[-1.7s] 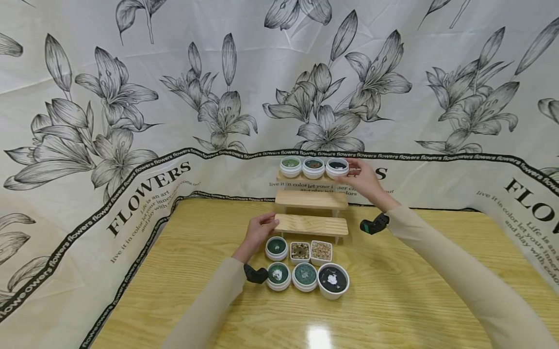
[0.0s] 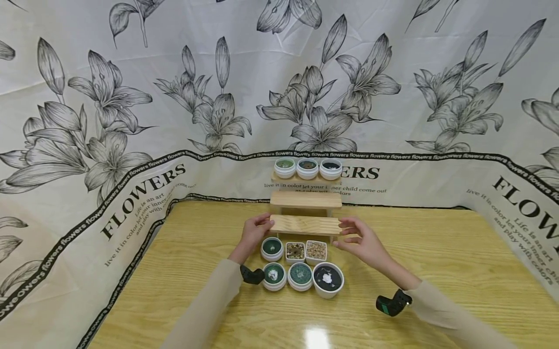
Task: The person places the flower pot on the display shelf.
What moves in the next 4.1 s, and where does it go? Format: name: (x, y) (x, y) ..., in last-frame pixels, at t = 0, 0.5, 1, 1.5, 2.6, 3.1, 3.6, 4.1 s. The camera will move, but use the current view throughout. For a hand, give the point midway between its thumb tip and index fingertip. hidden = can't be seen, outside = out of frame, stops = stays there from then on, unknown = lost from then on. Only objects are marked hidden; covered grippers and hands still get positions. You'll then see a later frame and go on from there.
large round white pot with black filling and white patch: (328, 279) (328, 279) (328, 279) (328, 279) (331, 276) (334, 269) (335, 261) (331, 245)
right hand: (345, 231) (346, 254) (343, 270) (335, 275) (336, 274) (338, 267) (339, 259) (336, 242)

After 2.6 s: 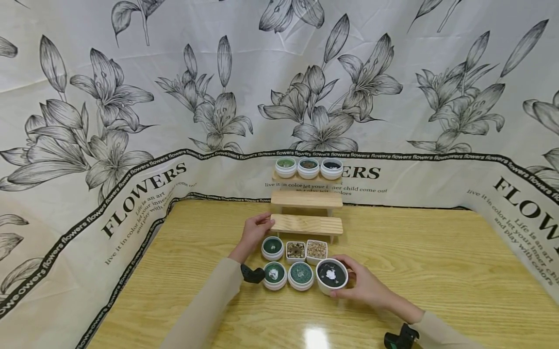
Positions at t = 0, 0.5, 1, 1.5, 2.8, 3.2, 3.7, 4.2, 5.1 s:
large round white pot with black filling and white patch: (332, 275) (334, 269) (335, 261) (332, 245) (303, 206) (297, 199) (292, 192) (290, 191) (286, 190)
right hand: (337, 274) (339, 267) (340, 259) (337, 242) (310, 205) (304, 197) (300, 189) stops

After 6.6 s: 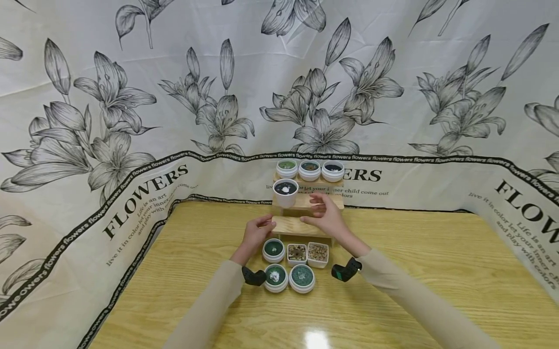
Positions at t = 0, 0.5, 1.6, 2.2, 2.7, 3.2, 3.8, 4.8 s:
square white pot with light tan pebbles: (318, 254) (318, 254) (318, 254) (318, 254) (318, 254) (321, 257) (326, 263) (333, 243)
right hand: (314, 205) (318, 224) (334, 254) (331, 254) (328, 255) (331, 257) (337, 262) (344, 244)

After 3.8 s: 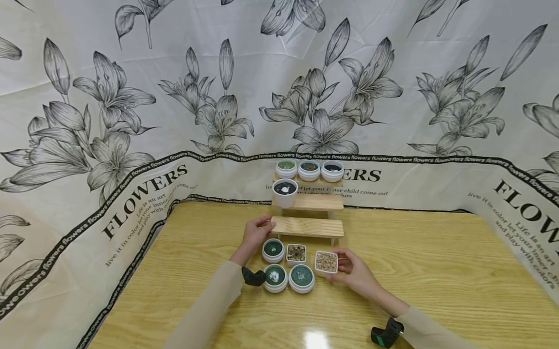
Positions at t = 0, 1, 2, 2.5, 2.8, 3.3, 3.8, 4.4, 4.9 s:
square white pot with light tan pebbles: (326, 263) (333, 243) (322, 211) (313, 200) (311, 198) (309, 195) stops
right hand: (337, 262) (344, 244) (333, 212) (326, 201) (323, 198) (322, 194) (322, 191) (322, 191) (326, 195)

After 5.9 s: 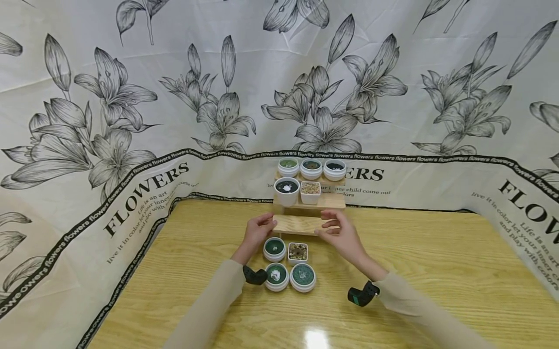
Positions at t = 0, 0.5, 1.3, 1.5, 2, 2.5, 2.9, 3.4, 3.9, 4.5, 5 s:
round white pot with teal filling: (303, 277) (303, 277) (303, 277) (303, 277) (303, 277) (303, 278) (302, 281) (302, 281) (305, 282) (310, 283) (319, 273)
right hand: (326, 221) (329, 236) (323, 260) (320, 263) (315, 270) (313, 275) (311, 277) (311, 279) (311, 281) (316, 282) (325, 272)

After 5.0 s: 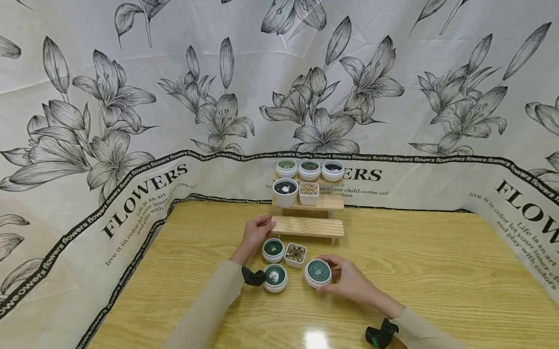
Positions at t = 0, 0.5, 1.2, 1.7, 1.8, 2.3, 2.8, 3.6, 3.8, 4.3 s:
round white pot with teal filling: (318, 273) (327, 260) (341, 237) (343, 218) (342, 215) (341, 202) (337, 199) stops
right hand: (324, 272) (335, 260) (348, 237) (349, 218) (350, 214) (348, 201) (345, 197) stops

